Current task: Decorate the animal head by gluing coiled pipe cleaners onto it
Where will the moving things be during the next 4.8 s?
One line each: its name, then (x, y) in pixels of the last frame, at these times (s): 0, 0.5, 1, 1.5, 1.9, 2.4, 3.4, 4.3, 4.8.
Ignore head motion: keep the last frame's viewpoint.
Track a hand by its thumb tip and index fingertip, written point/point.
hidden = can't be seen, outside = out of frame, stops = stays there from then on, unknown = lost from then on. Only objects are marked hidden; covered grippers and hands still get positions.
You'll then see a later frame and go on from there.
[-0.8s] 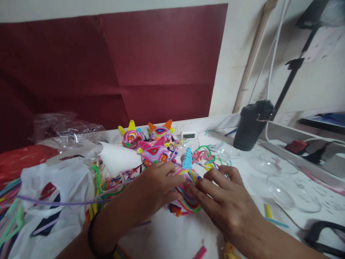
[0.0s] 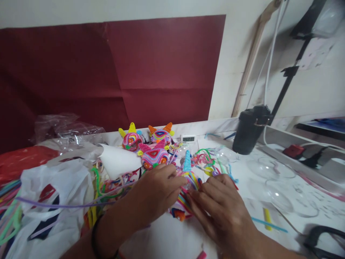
left hand: (175, 188)/(183, 189) (176, 189)/(187, 187) (181, 185)/(183, 191) stops
right hand: (191, 194)/(194, 207) (193, 190)/(191, 202) (195, 191)/(194, 202) (200, 192)/(196, 200) (201, 191)/(197, 203) (200, 195)/(191, 202) (207, 188)/(202, 200) (200, 185)/(197, 200) (200, 182)/(192, 189)

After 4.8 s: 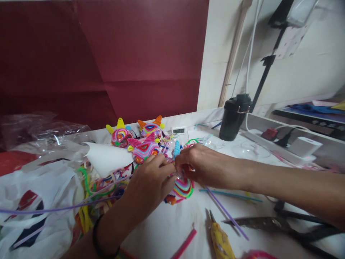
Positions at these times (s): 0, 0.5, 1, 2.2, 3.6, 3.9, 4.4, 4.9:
left hand: (172, 174)/(170, 179) (173, 174)/(171, 179) (174, 174)/(170, 180) (177, 177)/(175, 177) (174, 179)/(174, 171) (175, 179)/(175, 171) (175, 179)/(176, 173) (176, 181)/(176, 174)
right hand: (188, 170)/(181, 178) (190, 173)/(179, 165) (188, 173)/(182, 178) (182, 179)/(181, 177) (181, 178)/(173, 174) (182, 175)/(176, 175) (181, 169)/(181, 177) (181, 162)/(175, 169)

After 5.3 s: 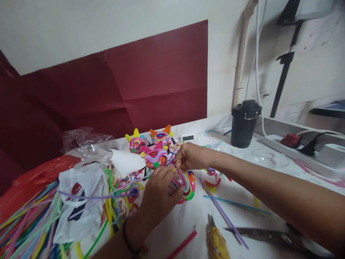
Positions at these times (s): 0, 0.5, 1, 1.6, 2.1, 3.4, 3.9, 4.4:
yellow hot glue gun: (218, 245) (218, 245) (218, 245) (218, 245) (218, 245) (231, 185) (212, 169) (209, 169)
right hand: (183, 170)/(178, 171) (182, 171)/(178, 170) (180, 170)/(178, 169) (186, 169)/(185, 173) (241, 212)/(233, 213) (244, 200)/(228, 181) (218, 174)/(211, 176) (218, 177)/(211, 172)

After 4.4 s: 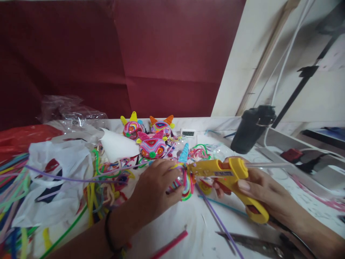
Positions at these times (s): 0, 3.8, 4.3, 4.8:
right hand: (234, 182)/(221, 174) (239, 185)/(232, 168) (243, 183)/(232, 169) unknown

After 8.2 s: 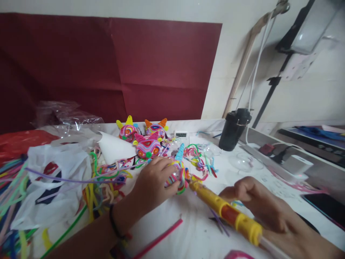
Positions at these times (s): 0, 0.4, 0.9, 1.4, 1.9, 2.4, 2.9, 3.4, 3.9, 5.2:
yellow hot glue gun: (226, 211) (216, 193) (211, 178) (213, 181) (209, 173) (234, 184) (198, 243) (197, 241) stops
right hand: (239, 228)/(237, 210) (230, 206)/(228, 191) (217, 189)/(223, 177) (222, 193)/(227, 180) (217, 183)/(224, 172) (243, 204)/(244, 188) (212, 254)/(206, 245) (191, 188)/(181, 175) (190, 189)/(182, 175) (189, 181)/(186, 182)

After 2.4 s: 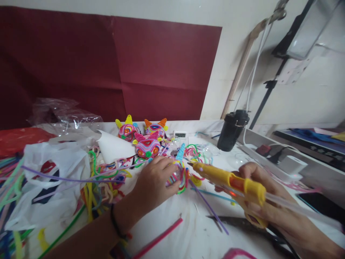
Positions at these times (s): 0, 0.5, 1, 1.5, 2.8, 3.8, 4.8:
yellow hot glue gun: (233, 183) (198, 242) (196, 240) stops
right hand: (244, 201)/(243, 187) (213, 251)/(207, 243) (191, 187)/(182, 174) (191, 188)/(182, 174) (190, 180)/(186, 182) (185, 171)/(184, 175) (180, 164)/(178, 165)

